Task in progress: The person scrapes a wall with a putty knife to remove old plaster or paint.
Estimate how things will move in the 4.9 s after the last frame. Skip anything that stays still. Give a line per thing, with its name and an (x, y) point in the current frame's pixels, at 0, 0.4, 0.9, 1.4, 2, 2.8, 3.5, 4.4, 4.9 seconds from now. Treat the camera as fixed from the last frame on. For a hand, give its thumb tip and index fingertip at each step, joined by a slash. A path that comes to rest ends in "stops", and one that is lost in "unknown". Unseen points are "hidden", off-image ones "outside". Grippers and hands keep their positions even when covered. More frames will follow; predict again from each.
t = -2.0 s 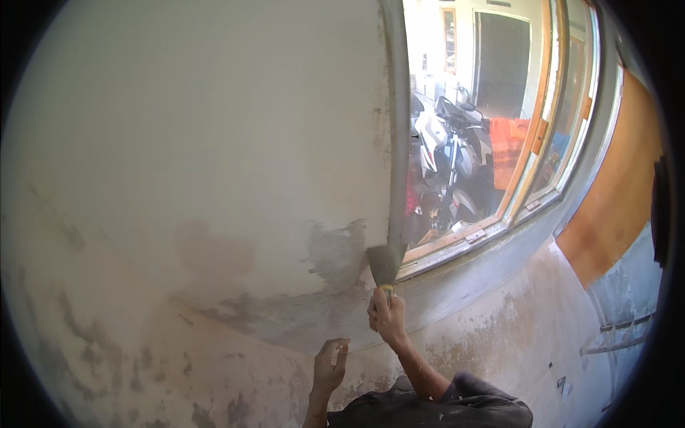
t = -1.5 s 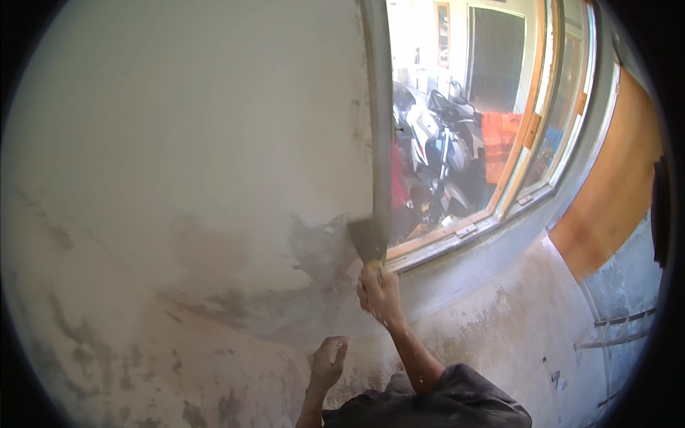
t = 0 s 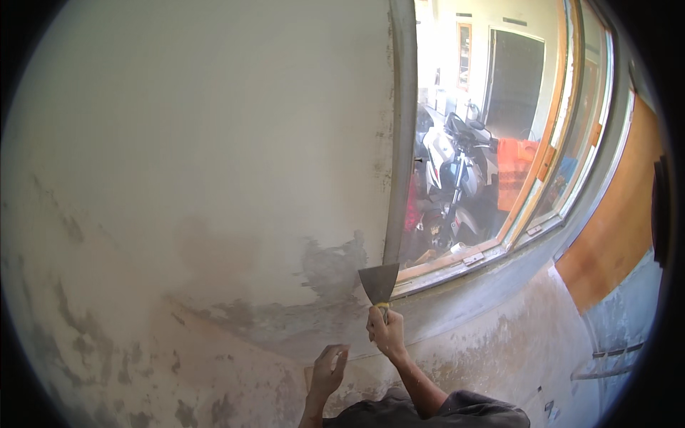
putty knife with yellow and black handle: (380, 296) (365, 281) (347, 304) (378, 255) (362, 305) (378, 295) (383, 291) (397, 291) (401, 282)
left hand: (345, 352)/(346, 348) (347, 355)/(347, 351) (333, 362)/(333, 358) (314, 380)/(316, 376) (322, 376)/(322, 371) (331, 382)/(331, 377) (352, 364)/(352, 360) (362, 353)/(359, 350) (365, 352)/(363, 349)
right hand: (370, 303)/(371, 320) (358, 293)/(359, 311) (339, 312)/(341, 333) (359, 279)/(361, 302) (356, 313)/(354, 335) (374, 298)/(375, 321) (378, 297)/(379, 317) (387, 296)/(387, 314) (394, 288)/(394, 311)

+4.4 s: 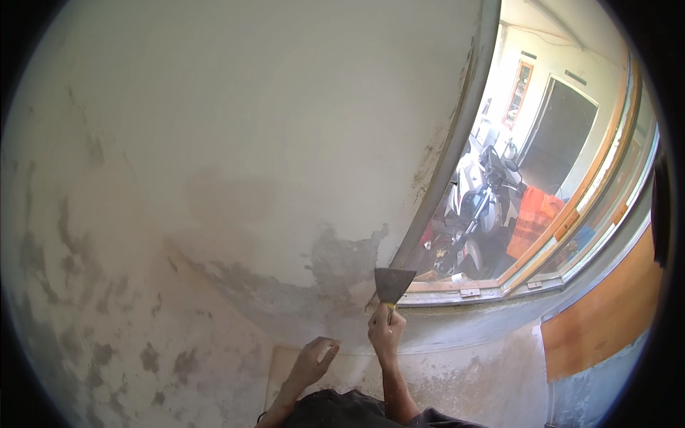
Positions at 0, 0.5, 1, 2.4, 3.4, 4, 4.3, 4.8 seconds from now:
putty knife with yellow and black handle: (390, 299) (397, 291) (404, 276) (403, 292) (368, 319) (335, 328) (328, 319) (325, 307)
left hand: (338, 348)/(336, 343) (341, 347)/(340, 344) (340, 343)/(339, 338) (332, 351)/(333, 347) (329, 363)/(330, 359) (297, 371)/(298, 367) (273, 336)/(276, 341) (272, 317)/(284, 326)
right hand: (380, 300)/(374, 317) (388, 294)/(382, 316) (395, 281)/(384, 306) (396, 297)/(382, 320) (367, 322)/(351, 339) (327, 332)/(328, 328) (316, 325)/(314, 318) (321, 310)/(301, 306)

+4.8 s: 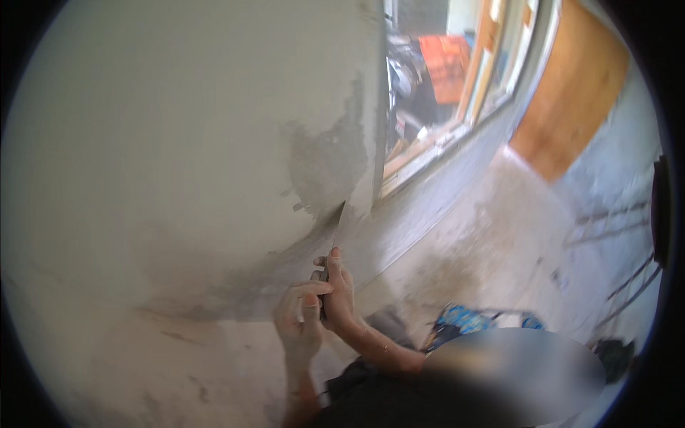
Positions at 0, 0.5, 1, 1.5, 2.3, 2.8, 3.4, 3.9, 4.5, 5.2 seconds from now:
putty knife with yellow and black handle: (338, 242) (336, 236) (336, 232) (335, 235) (333, 227) (332, 224) (326, 244) (367, 259) (346, 264) (333, 256)
left hand: (307, 291)/(323, 290) (311, 299)/(312, 296) (327, 298)/(327, 295) (321, 293)/(324, 292) (323, 297)/(326, 298) (306, 296)/(311, 297) (331, 289)/(313, 273) (359, 296)/(353, 296) (360, 290)/(349, 289) (368, 293)/(358, 295)
right hand: (338, 247)/(315, 261) (330, 237)/(310, 259) (332, 238)/(321, 269) (335, 241)/(322, 269) (324, 235)/(313, 268) (333, 232)/(316, 261) (331, 254)/(310, 268) (373, 265)/(366, 278) (350, 269)/(352, 280) (340, 260)/(347, 274)

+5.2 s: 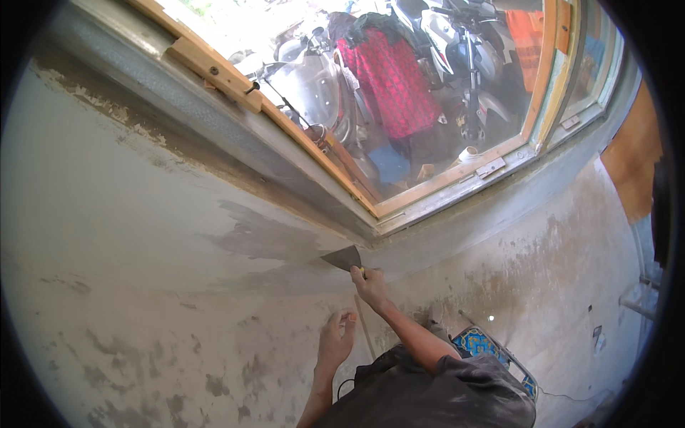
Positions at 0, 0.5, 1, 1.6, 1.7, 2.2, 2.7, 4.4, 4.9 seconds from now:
left hand: (353, 317)/(350, 313) (352, 316)/(351, 313) (338, 301)/(339, 299) (320, 296)/(331, 300) (318, 297)/(329, 301) (303, 293)/(316, 295) (299, 288)/(313, 291) (303, 300)/(313, 300) (312, 300)/(320, 298)
right hand: (355, 271)/(361, 283) (357, 272)/(367, 283) (349, 269)/(357, 285) (356, 270)/(361, 286) (350, 264)/(354, 281) (353, 264)/(356, 282) (356, 269)/(359, 295) (358, 258)/(356, 288) (354, 265)/(347, 296)

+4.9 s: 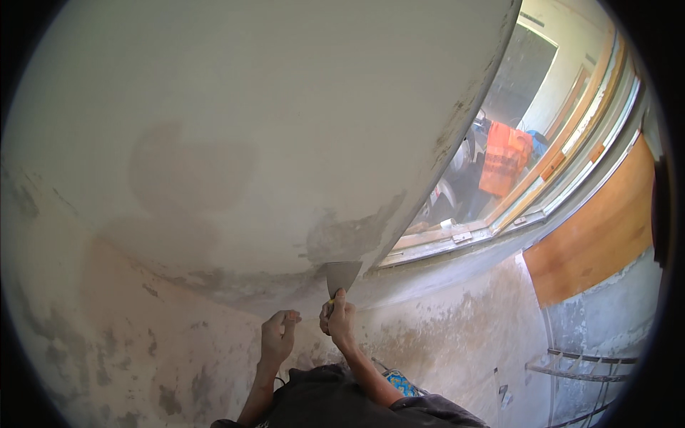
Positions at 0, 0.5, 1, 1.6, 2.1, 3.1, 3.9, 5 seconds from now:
putty knife with yellow and black handle: (339, 288) (339, 284) (327, 286) (319, 289) (321, 284) (321, 278) (298, 281) (310, 282)
left hand: (294, 314)/(296, 314) (280, 320)/(284, 321) (313, 330)/(308, 324) (318, 304)/(310, 303) (320, 298)/(306, 294) (319, 292)/(302, 290) (301, 295)/(286, 299) (317, 298)/(305, 299)
right hand: (343, 288)/(328, 317) (345, 282)/(330, 311) (332, 288)/(310, 305) (364, 304)/(348, 309) (389, 322)/(379, 326) (378, 310)/(371, 313) (359, 311)/(354, 315) (378, 299)/(371, 302)

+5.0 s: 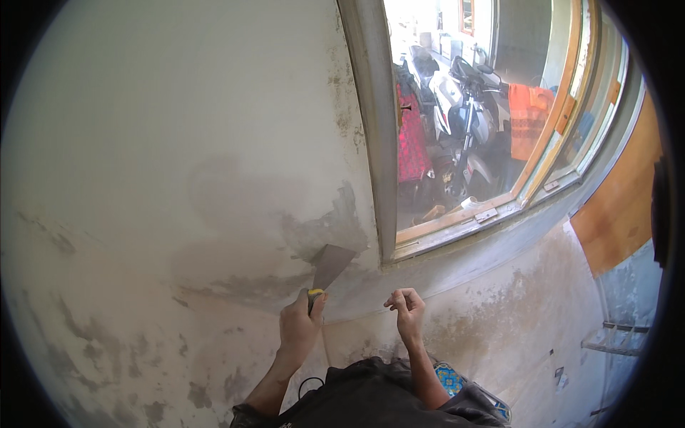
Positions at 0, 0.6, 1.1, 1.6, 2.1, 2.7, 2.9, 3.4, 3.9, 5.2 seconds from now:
putty knife with yellow and black handle: (321, 282) (337, 280) (343, 279) (344, 280) (348, 281) (362, 272) (367, 272) (359, 285) stops
left hand: (327, 297)/(319, 299) (342, 294)/(338, 296) (346, 292)/(344, 295) (350, 290)/(350, 291) (354, 293)/(353, 297) (369, 285)/(367, 287) (375, 282)/(373, 285) (366, 295)/(366, 299) (366, 295)/(367, 292) (363, 291)/(366, 294)
right hand: (398, 291)/(393, 295) (397, 292)/(393, 298) (401, 292)/(397, 298) (400, 291)/(396, 297) (402, 290)/(398, 296) (423, 294)/(418, 299) (428, 291)/(423, 296) (398, 296)/(392, 301) (371, 283)/(362, 304) (367, 276)/(354, 288)

